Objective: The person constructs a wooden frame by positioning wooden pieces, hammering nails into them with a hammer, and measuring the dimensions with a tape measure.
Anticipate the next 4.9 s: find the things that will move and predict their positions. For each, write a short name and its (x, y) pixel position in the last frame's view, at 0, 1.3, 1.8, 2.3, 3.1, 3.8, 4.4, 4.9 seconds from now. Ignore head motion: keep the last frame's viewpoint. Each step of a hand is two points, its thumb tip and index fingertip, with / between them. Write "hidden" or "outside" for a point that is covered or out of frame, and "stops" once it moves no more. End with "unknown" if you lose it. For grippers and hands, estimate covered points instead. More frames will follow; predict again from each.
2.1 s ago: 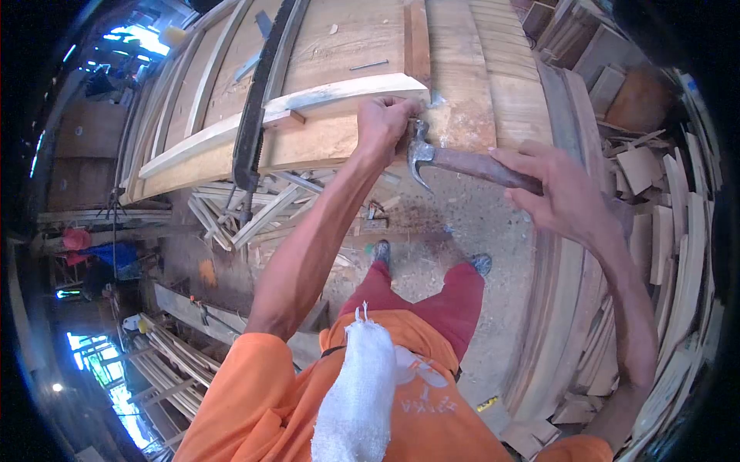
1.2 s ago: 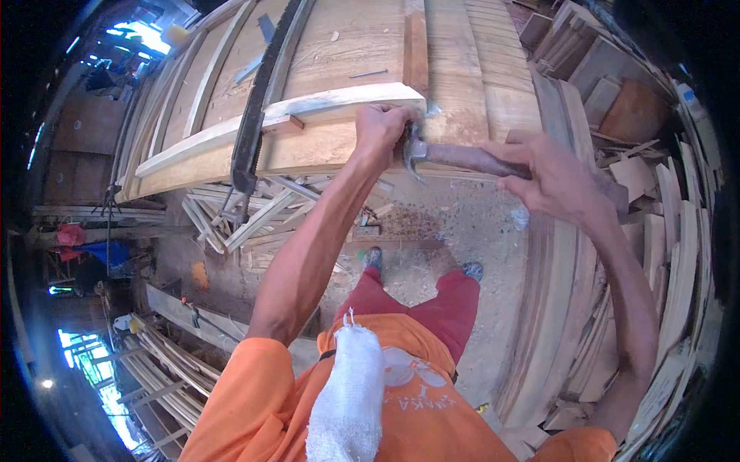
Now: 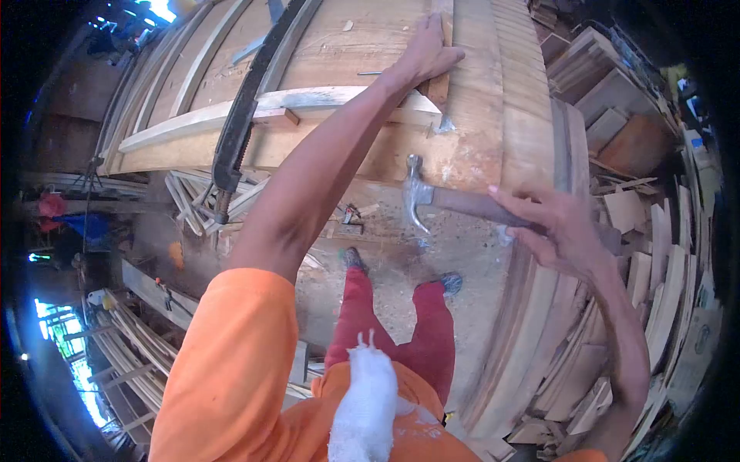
claw hammer with wooden handle: (491, 208) (480, 238) (480, 244) (490, 221) (488, 234) (489, 229) (485, 269) (507, 187)
right hand: (519, 234)/(492, 189) (509, 242)/(487, 200) (510, 247)/(485, 205) (522, 232)/(496, 185) (521, 225)/(497, 180) (522, 237)/(496, 197) (514, 259)/(481, 227) (530, 237)/(515, 193)

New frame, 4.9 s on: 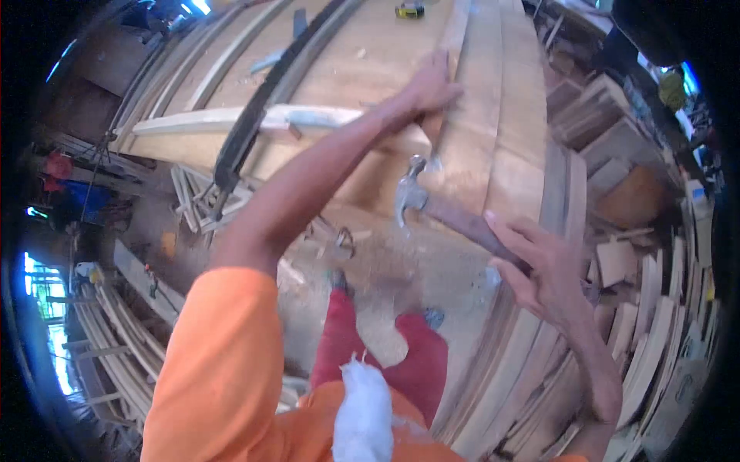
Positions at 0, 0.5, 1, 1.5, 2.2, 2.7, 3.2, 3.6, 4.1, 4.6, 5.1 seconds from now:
claw hammer with wooden handle: (480, 231) (502, 391) hidden hidden (423, 416) (458, 406) (527, 301) (485, 245) (483, 237) (504, 277) (490, 258)
small metal nail: hidden hidden hidden (245, 67) (322, 61) (444, 77) (465, 71) (387, 82) (387, 84) (469, 132) (450, 140)
left hand: (464, 86)/(449, 54) (465, 80)/(444, 45) (240, 45)/(240, 45) (239, 68)/(239, 65) (241, 16)/(241, 15) (461, 73)/(457, 69) (476, 85)/(470, 80) (404, 84)/(396, 85) (403, 82)/(393, 84) (470, 122)/(471, 121) (447, 145)/(447, 141)
right hand: (498, 282)/(487, 237) (485, 396)/(487, 392) (427, 319)/(427, 322) (390, 340)/(389, 345) (428, 401)/(426, 406) (460, 395)/(458, 398) (529, 339)/(523, 307) (480, 255)/(495, 227) (482, 254)/(498, 222) (500, 302)/(516, 270) (490, 269)/(505, 238)

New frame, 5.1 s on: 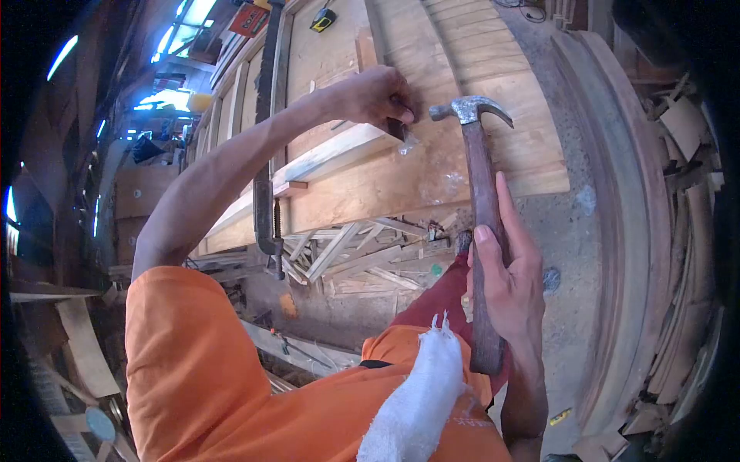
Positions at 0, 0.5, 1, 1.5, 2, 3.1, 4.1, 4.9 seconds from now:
claw hammer with wooden handle: (486, 214) (480, 207) (489, 199) (479, 204) (534, 196) (557, 178) (626, 246) (569, 217)
left hand: (408, 119)/(409, 114) (411, 125)/(409, 118) (410, 124)/(406, 119) (411, 125)/(404, 120) (376, 122)/(369, 83) (347, 159)/(337, 131) stops
right hand: (485, 228)/(500, 180) (477, 220)/(493, 177) (485, 214)/(500, 169) (490, 213)/(507, 158) (526, 213)/(541, 169) (514, 202)/(532, 166) (605, 236)/(629, 228) (569, 221)/(584, 184)

